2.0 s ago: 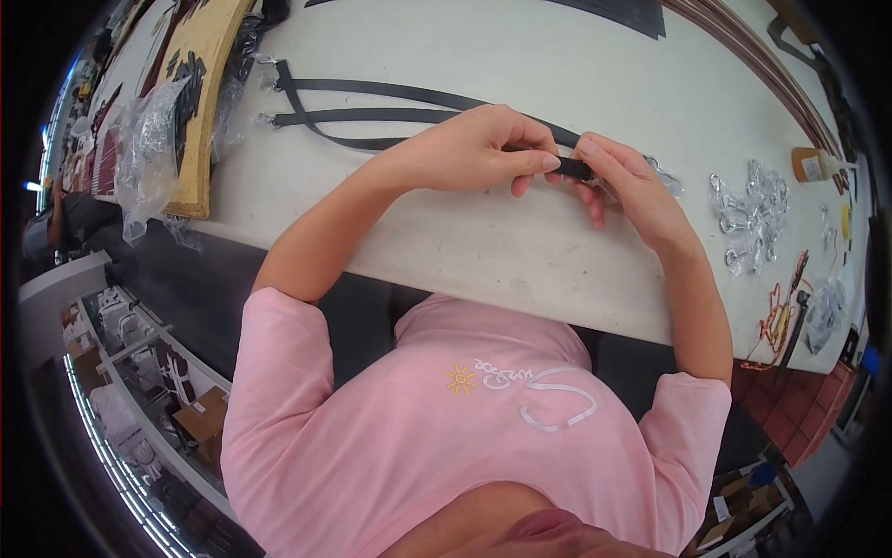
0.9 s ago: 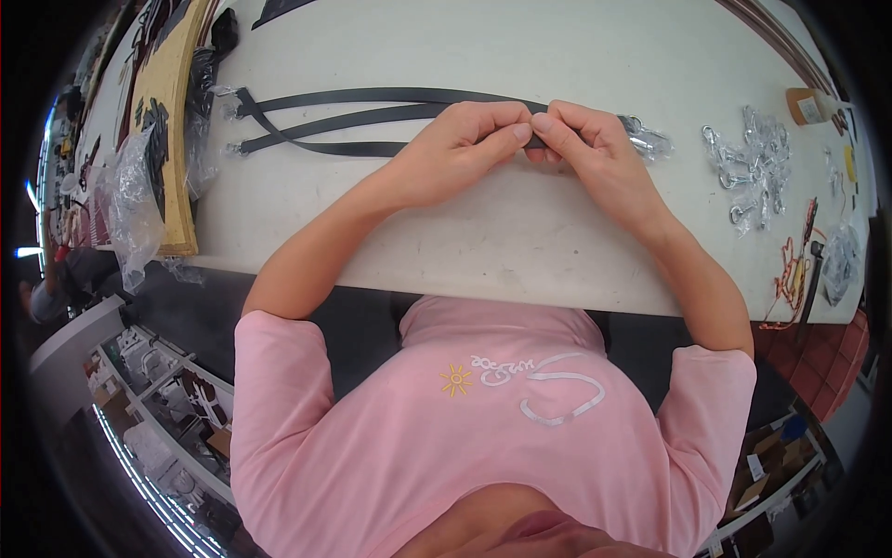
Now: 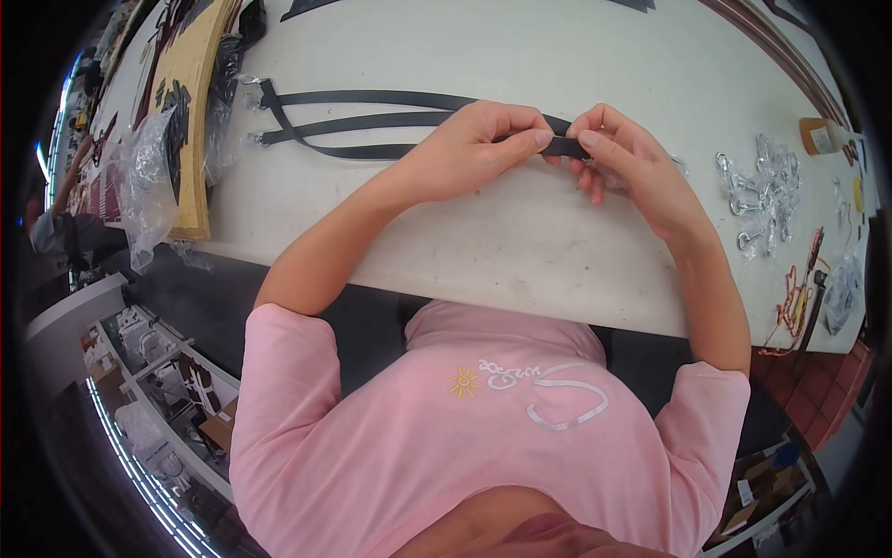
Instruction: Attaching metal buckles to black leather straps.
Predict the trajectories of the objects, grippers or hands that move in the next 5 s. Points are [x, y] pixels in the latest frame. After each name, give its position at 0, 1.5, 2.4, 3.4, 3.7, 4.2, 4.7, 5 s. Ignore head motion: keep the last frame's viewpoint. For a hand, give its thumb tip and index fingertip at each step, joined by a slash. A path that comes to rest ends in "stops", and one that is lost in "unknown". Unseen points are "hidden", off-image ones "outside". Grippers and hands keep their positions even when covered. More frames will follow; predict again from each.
black leather strap with metal clasps: [400, 151] [396, 139] [395, 136] [394, 125] [405, 118] [422, 133] [405, 128] [398, 124]
left hand: [546, 139]/[542, 164] [575, 149]/[565, 170] [562, 143]/[543, 158] [570, 142]/[559, 157] [576, 150]/[562, 161] [112, 134]/[242, 15] [94, 402]/[80, 333] [154, 179]/[149, 169]
right hand: [579, 127]/[576, 150] [586, 142]/[593, 145] [586, 134]/[591, 142] [585, 131]/[586, 150] [597, 132]/[596, 149] [586, 133]/[593, 156] [573, 139]/[584, 157] [557, 141]/[572, 152]

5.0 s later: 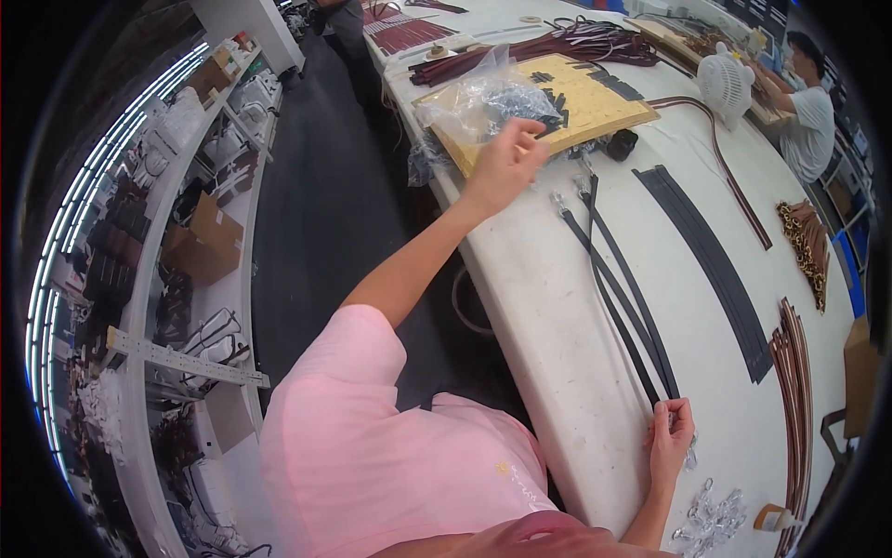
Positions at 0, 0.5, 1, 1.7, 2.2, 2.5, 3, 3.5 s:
left hand: [541, 144]/[535, 128] [603, 105]/[588, 95] [704, 344]/[709, 336] [668, 409]/[656, 396] [674, 418]/[661, 406] [695, 343]/[708, 336] outside outside/[570, 557]
right hand: [662, 403]/[659, 415] [663, 406]/[660, 417] [655, 400]/[658, 407] [785, 383]/[797, 369] [791, 383]/[799, 377] [787, 386]/[797, 380] [799, 389]/[807, 377] [857, 347]/[868, 319]

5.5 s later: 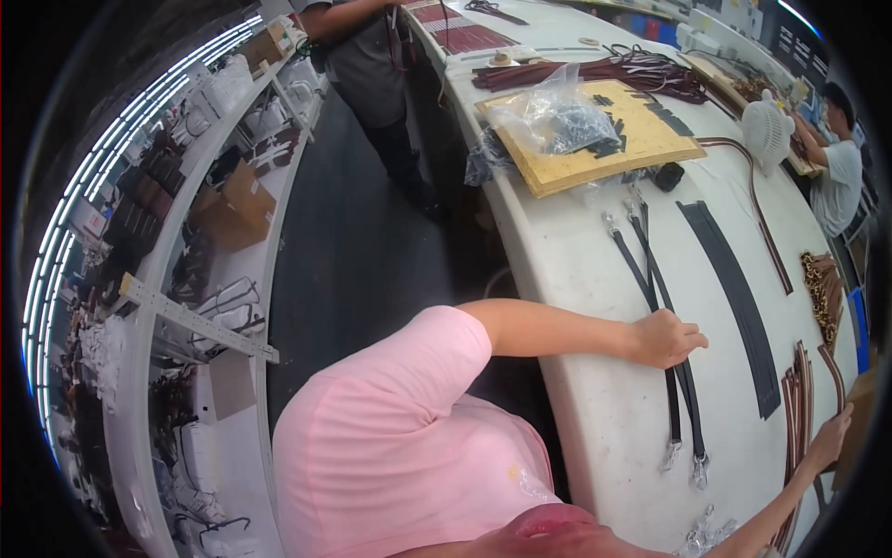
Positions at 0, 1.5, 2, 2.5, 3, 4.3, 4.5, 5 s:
black leather strap with metal clasps: [661, 315] [661, 315] [661, 315] [656, 338] [643, 345] [632, 343] [630, 334] [628, 335]
left hand: [685, 350]/[699, 346] [721, 492]/[710, 498] [637, 380]/[648, 381] [665, 424]/[679, 424] [672, 432]/[668, 430] [677, 432]/[658, 434] [674, 436]/[656, 435] [666, 441]/[660, 437]

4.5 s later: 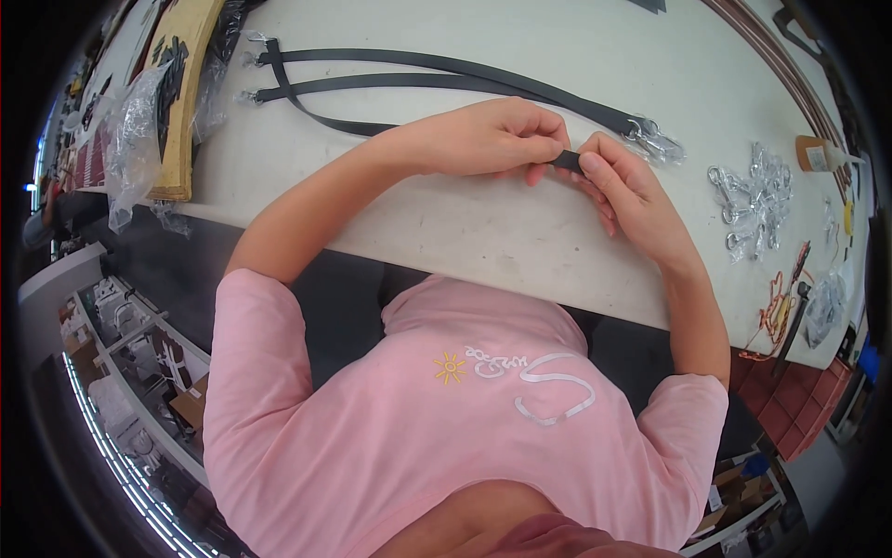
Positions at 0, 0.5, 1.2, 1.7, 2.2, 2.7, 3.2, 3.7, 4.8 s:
black leather strap with metal clasps: [382, 130] [386, 132] [389, 133] [387, 134] [403, 140] [393, 139] [403, 141] [370, 143] [360, 144]
left hand: [564, 156]/[542, 175] [563, 168]/[550, 172] [560, 169]/[546, 174] [558, 174]/[545, 179] [554, 178]/[548, 176] [551, 176]/[543, 178] [551, 184]/[542, 183] [577, 191]/[567, 188] [583, 205]/[560, 221]
right hand: [586, 156]/[584, 182] [581, 157]/[579, 182] [580, 158]/[579, 183] [578, 162]/[575, 183] [578, 162]/[575, 182] [578, 163]/[574, 184] [577, 168]/[579, 191] [591, 161]/[589, 189] [590, 214]/[586, 217]

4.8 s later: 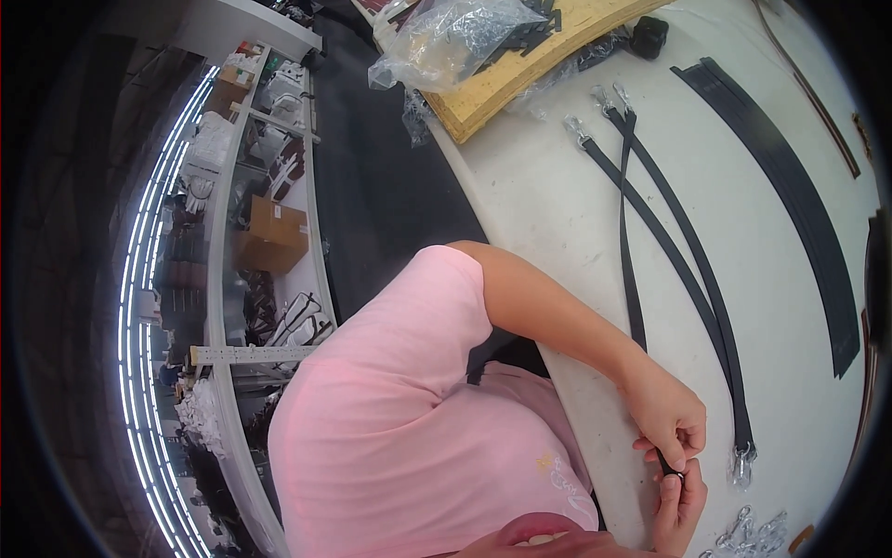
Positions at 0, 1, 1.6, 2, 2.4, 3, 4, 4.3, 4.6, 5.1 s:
black leather strap with metal clasps: [634, 307] [637, 312] [639, 315] [645, 311] [651, 327] [651, 298] [642, 305] [656, 323] stops
left hand: [677, 468]/[657, 460] [676, 457]/[669, 447] [682, 459]/[674, 448] [695, 436]/[674, 442] [685, 443]/[670, 439] [691, 445]/[682, 432] [694, 439]/[685, 432] [702, 425]/[684, 425] stops
right hand: [672, 471]/[667, 465] [707, 455]/[689, 473] [706, 458]/[688, 472] [709, 450]/[694, 436] [692, 447]/[677, 455] [696, 448]/[686, 453] [706, 444]/[686, 457] [710, 454]/[704, 444] [701, 449]/[703, 439] [700, 445]/[700, 436]

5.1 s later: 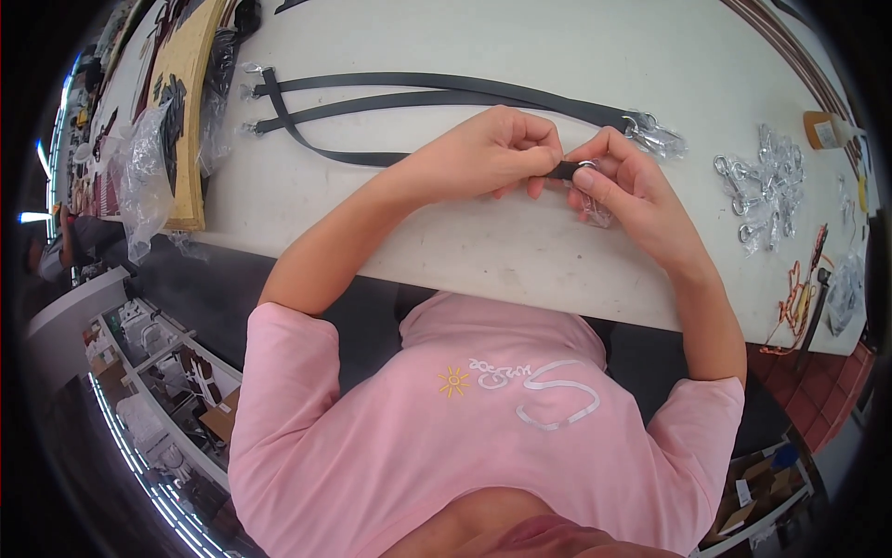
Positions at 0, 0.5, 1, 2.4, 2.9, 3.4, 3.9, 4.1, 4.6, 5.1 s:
black leather strap with metal clasps: [390, 159] [388, 168] [364, 175] [357, 173] [394, 162] [401, 147] [415, 130] [420, 130] [412, 138] [419, 135]
left hand: [553, 160]/[541, 176] [551, 168]/[543, 188] [551, 176]/[544, 188] [556, 168]/[555, 185] [581, 176]/[563, 194] [575, 193]/[555, 184] [578, 211]/[573, 180] [585, 214]/[579, 182] [591, 216]/[574, 182] [589, 214]/[568, 183]
right hand: [577, 174]/[571, 170] [572, 172]/[569, 169] [578, 163]/[570, 161] [580, 163]/[572, 162] [603, 159]/[595, 162] [609, 164]/[606, 182] [607, 165]/[605, 181] [610, 162]/[621, 184] [609, 162]/[620, 187] [606, 164]/[612, 186]

